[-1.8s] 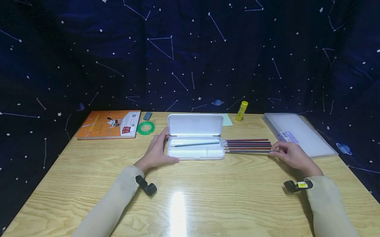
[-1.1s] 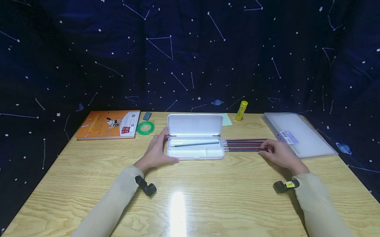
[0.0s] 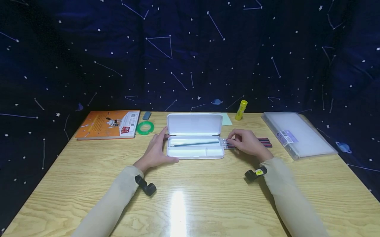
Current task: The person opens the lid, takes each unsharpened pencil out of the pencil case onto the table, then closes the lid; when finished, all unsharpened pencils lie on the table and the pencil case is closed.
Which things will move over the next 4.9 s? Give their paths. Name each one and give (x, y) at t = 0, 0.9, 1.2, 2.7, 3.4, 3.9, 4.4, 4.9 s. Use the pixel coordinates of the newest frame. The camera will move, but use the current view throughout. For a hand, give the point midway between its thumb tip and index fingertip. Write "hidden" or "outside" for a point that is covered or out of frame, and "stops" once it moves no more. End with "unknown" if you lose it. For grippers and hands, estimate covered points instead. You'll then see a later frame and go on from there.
teal green pencil: (195, 144) (194, 144) (195, 142) (252, 148) (249, 150) stops
right hand: (232, 140) (216, 141) (218, 140) (279, 148) (271, 150) (260, 150) (231, 142) (209, 145)

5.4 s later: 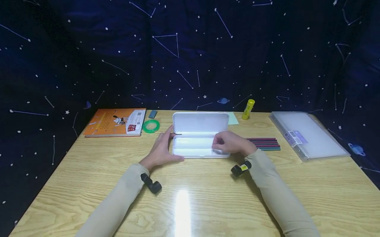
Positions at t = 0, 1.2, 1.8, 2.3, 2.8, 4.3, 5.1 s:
dark blue-black pencil: hidden (213, 141) (244, 144) (256, 152) stops
right hand: (217, 148) (231, 144) (263, 149) (276, 155) (274, 155) (250, 139) (229, 114)

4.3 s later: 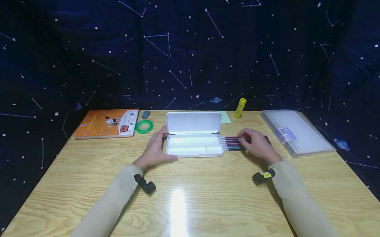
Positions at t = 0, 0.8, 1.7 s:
white plastic pencil case: (194, 134) (195, 135) (195, 144)
right hand: (242, 137) (222, 113) (222, 147)

